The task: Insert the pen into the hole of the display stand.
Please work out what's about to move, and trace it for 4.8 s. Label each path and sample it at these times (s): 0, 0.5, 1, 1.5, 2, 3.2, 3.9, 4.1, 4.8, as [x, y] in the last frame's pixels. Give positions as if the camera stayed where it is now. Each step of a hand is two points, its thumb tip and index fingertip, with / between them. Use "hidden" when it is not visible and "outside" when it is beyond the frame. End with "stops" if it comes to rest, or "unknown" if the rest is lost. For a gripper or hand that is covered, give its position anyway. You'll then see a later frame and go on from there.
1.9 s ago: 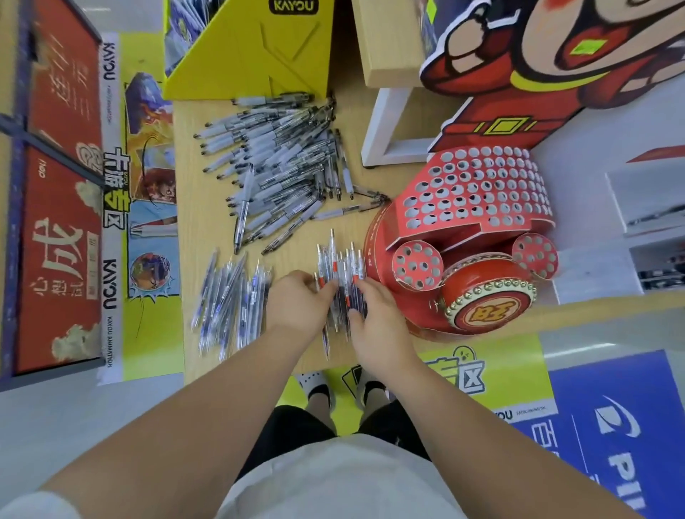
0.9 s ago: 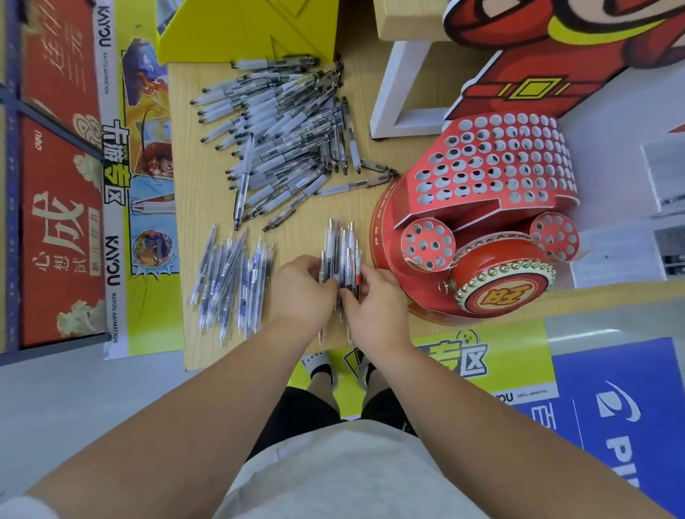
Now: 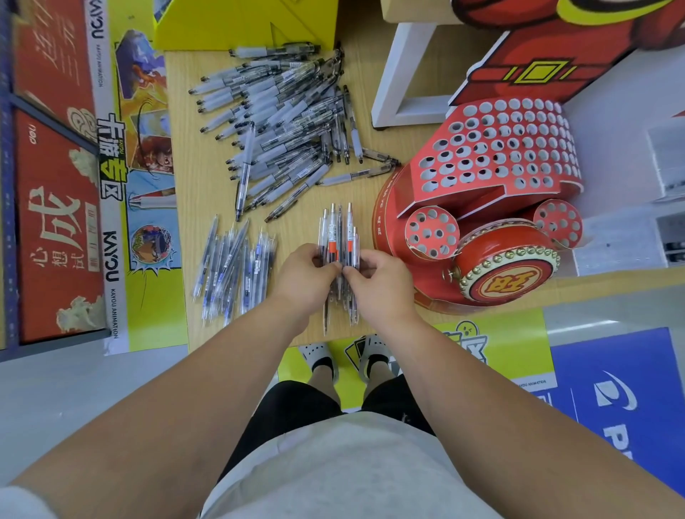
bunch of clear pens: [339, 260] [334, 260] [342, 255] [340, 248] [418, 245] outside outside outside outside
clear gel pen: hidden hidden hidden hidden [465, 256] outside outside outside outside
left hand: [336, 261]/[335, 261] [339, 252]/[334, 254] [350, 245]/[351, 240] [355, 241]/[361, 231] [444, 250]/[456, 225] outside outside outside outside
right hand: [347, 266]/[342, 260] [341, 267]/[335, 255] [350, 259]/[348, 250] [356, 255]/[350, 249] [452, 235]/[461, 194] unknown

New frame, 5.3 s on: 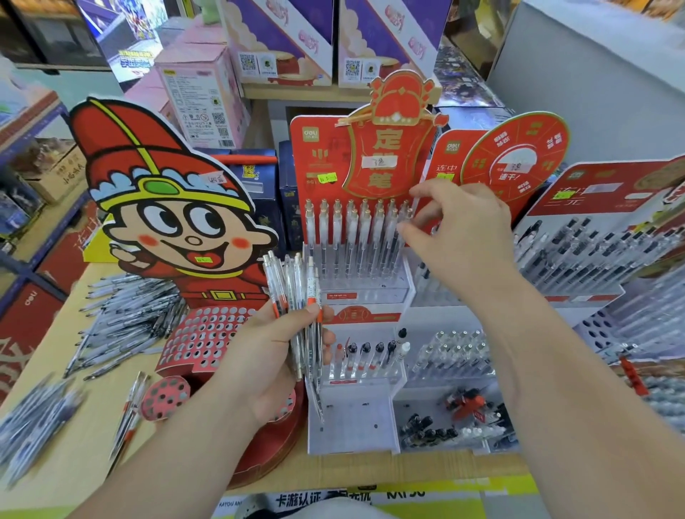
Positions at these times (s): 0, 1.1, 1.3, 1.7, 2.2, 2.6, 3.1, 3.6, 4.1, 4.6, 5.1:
bunch of clear pens: [296, 319] [246, 338] [251, 337] [248, 340] [239, 334] [242, 335] [244, 336] [251, 333] [258, 344] [254, 337] [248, 340]
clear gel pen: hidden [282, 334] [282, 334] [315, 250] [310, 232] [305, 251] [301, 254] hidden hidden hidden hidden
clear gel pen: hidden hidden hidden hidden hidden hidden hidden [271, 335] [328, 252] [326, 231] [324, 237]
left hand: [320, 309]/[320, 301] [275, 338]/[276, 318] [275, 338]/[279, 316] [262, 328]/[271, 320] [253, 325]/[262, 313] [256, 324]/[264, 312] [259, 326]/[271, 313] [281, 335]/[281, 315] [276, 318]/[286, 328] [272, 316]/[286, 320] [270, 319]/[277, 326]
right hand: [402, 217]/[411, 194] [293, 294]/[289, 299] [291, 293]/[293, 299] [337, 229]/[322, 214] [323, 212]/[324, 197] [310, 236]/[313, 224] [306, 235]/[313, 224] [276, 290]/[289, 303] [350, 224]/[341, 219] [337, 207]/[340, 187] [335, 217]/[336, 197]

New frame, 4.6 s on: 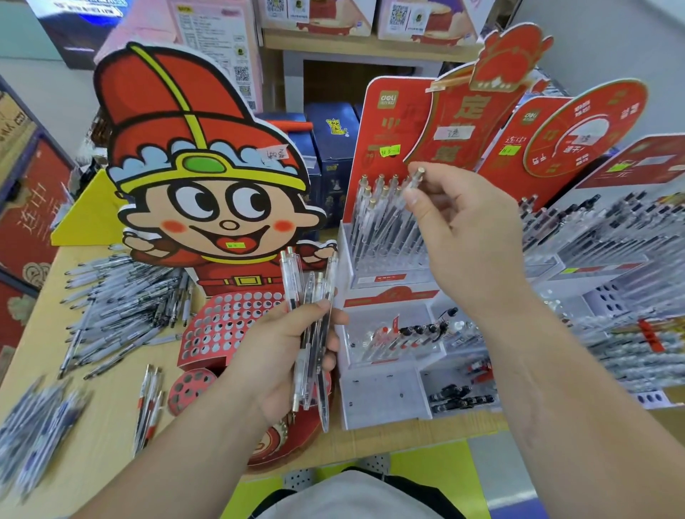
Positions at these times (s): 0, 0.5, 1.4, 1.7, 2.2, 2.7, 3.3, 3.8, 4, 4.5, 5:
clear gel pen: hidden hidden hidden [335, 312] [387, 278] [415, 217] [392, 232] hidden hidden hidden hidden
clear gel pen: hidden hidden hidden hidden hidden hidden hidden hidden [339, 330] [397, 270] [442, 207]
clear gel pen: hidden hidden hidden hidden hidden hidden hidden hidden hidden [313, 361] [317, 345]
left hand: [328, 305]/[338, 307] [323, 308]/[333, 314] [326, 310]/[329, 312] [337, 315]/[344, 309] [342, 306]/[342, 302] [334, 302]/[339, 304] [336, 303]/[334, 304] [345, 310]/[343, 305] [352, 318]/[350, 316] [324, 315]/[336, 313] [327, 307]/[337, 296]
right hand: [414, 186]/[411, 162] [409, 197]/[405, 173] [396, 224]/[394, 211] [346, 273]/[349, 277] [404, 242]/[405, 248] [429, 193]/[430, 180] [398, 218]/[399, 207] [378, 256]/[381, 260] [356, 287]/[350, 293] [429, 242]/[421, 238] [460, 185]/[462, 175]

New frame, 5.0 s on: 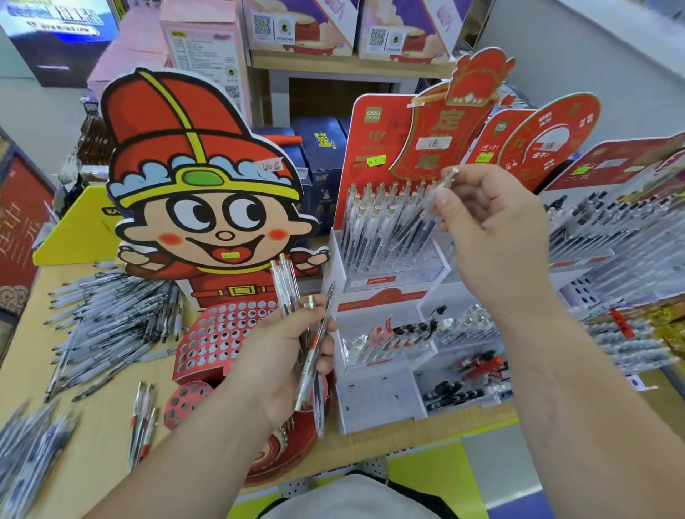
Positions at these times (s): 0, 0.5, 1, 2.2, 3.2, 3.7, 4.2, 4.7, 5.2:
bunch of clear pens: [304, 336] [304, 334] [302, 336] [309, 330] [320, 306] [321, 316] [316, 320] [314, 328] [312, 332]
clear gel pen: [427, 211] [401, 226] [395, 234] hidden hidden hidden hidden hidden hidden
clear gel pen: [315, 348] [315, 346] [313, 348] [349, 318] [389, 361] [461, 227] [423, 216] [413, 228] [409, 235]
left hand: [324, 310]/[332, 300] [323, 308]/[330, 300] [323, 310]/[329, 300] [354, 322]/[340, 319] [359, 301]/[358, 305] [337, 290]/[360, 298] [329, 293]/[351, 288] [325, 299]/[336, 295] [324, 301]/[332, 302]
right hand: [443, 190]/[444, 181] [410, 209]/[408, 198] [401, 218]/[400, 209] [373, 278]/[373, 277] [367, 330]/[358, 327] [461, 220]/[468, 201] [426, 207]/[437, 187] [413, 225]/[419, 208] [410, 233]/[412, 219]

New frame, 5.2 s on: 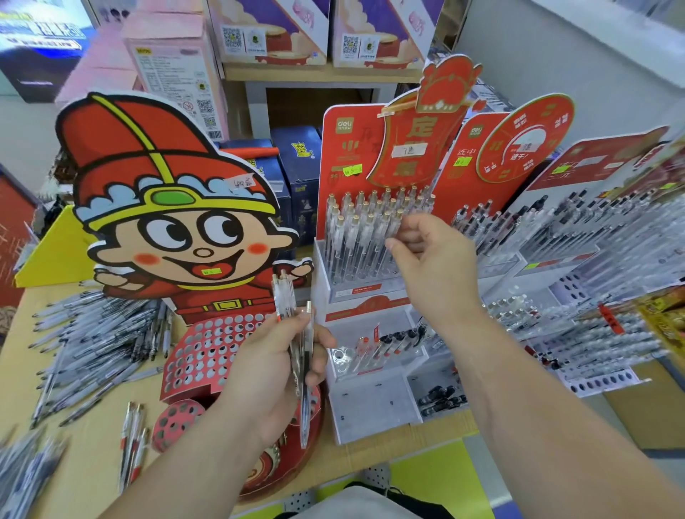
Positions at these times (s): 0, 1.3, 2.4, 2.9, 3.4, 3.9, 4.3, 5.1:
bunch of clear pens: [296, 347] [313, 336] [315, 321] [315, 319] [317, 317] [352, 315] hidden hidden
clear gel pen: hidden [326, 355] [419, 230] [409, 234] [401, 240] hidden hidden hidden
clear gel pen: hidden hidden hidden hidden hidden [368, 291] [402, 288] [423, 231]
clear gel pen: hidden hidden hidden hidden hidden [346, 305] [352, 302] [328, 318]
left hand: [307, 314]/[316, 314] [328, 321]/[351, 318] [323, 309]/[342, 311] [324, 309]/[342, 310] [328, 304]/[345, 305] [364, 312]/[387, 320] [377, 302]/[388, 318] [331, 287]/[357, 310]
right hand: [392, 240]/[394, 226] [336, 306]/[341, 312] [433, 205]/[435, 185] [416, 214]/[418, 194] [408, 223]/[409, 205] [400, 253]/[396, 243] [432, 255]/[428, 248] [431, 203]/[434, 189]

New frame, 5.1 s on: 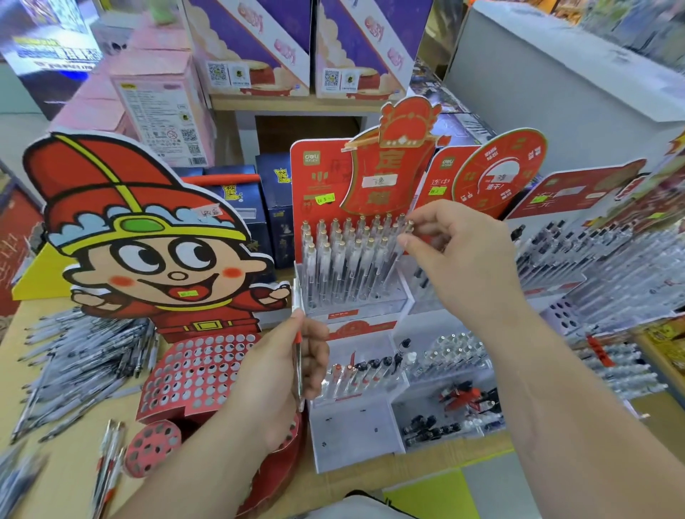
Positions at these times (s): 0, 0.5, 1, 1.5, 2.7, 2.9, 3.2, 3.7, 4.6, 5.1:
clear gel pen: [299, 345] [305, 340] [303, 340] [312, 342] [432, 239] [421, 247] [422, 247] [405, 264] hidden hidden
left hand: [303, 312]/[329, 337] [309, 312]/[333, 334] [306, 311]/[332, 333] [315, 319]/[344, 338] [323, 306]/[311, 297] [323, 306]/[313, 300] [322, 308]/[312, 306] [323, 308]/[312, 307] [234, 379]/[229, 379] [32, 492]/[17, 482]
right hand: [401, 232]/[405, 218] [390, 248]/[399, 233] [388, 248]/[395, 233] [394, 250]/[405, 230] [441, 218]/[443, 211] [428, 227]/[427, 217] [427, 229]/[429, 222] [402, 243]/[409, 241] [344, 286]/[356, 286] [32, 463]/[60, 445]

